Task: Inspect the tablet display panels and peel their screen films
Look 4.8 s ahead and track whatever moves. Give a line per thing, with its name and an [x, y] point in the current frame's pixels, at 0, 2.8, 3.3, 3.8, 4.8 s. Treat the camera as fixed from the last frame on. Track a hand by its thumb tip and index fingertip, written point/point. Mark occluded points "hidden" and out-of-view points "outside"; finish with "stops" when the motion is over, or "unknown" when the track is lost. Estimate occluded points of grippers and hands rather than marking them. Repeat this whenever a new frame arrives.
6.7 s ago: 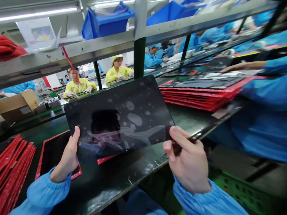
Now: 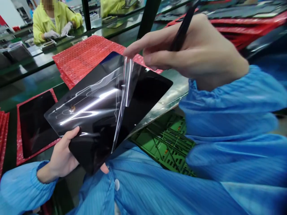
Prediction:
black tablet display panel: [110, 110] [114, 111] [112, 115] [112, 95] [112, 59]
black tweezers: [184, 29] hidden [154, 131] [188, 113] [165, 33]
clear screen film: [94, 113] [117, 118] [113, 121] [112, 99] [113, 63]
red bubble wrap sleeve: [90, 57] [90, 57] [90, 57] [90, 57] [96, 94]
left hand: [85, 128]/[108, 150] [97, 146]/[107, 152] [94, 138]/[108, 151] [88, 128]/[110, 154] [78, 91]/[71, 104]

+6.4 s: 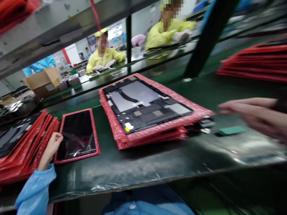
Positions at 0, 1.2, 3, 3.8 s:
black tablet display panel: [141, 103] [136, 102] [163, 131] [134, 114]
black tweezers: hidden [263, 109] hidden [197, 135]
left hand: [64, 138]/[60, 138] [118, 112]/[116, 107] [118, 123]/[115, 126] [113, 116]/[112, 108]
right hand: [220, 108]/[216, 110] [216, 99]/[202, 96] [252, 79]/[195, 121] [162, 134]/[156, 124]

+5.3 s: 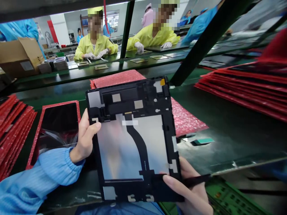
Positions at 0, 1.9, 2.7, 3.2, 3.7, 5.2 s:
black tablet display panel: [134, 142] [128, 150] [126, 150] [125, 148] [122, 145] [122, 147]
black tweezers: [193, 181] [200, 139] [191, 126] [182, 123] [197, 131] [180, 121]
left hand: [98, 123]/[101, 111] [98, 110]/[95, 104] stops
right hand: [163, 171]/[161, 164] [183, 129]/[172, 128] [156, 117]/[161, 123] [160, 116]/[161, 121] [156, 119]/[164, 126] [158, 114]/[160, 120]

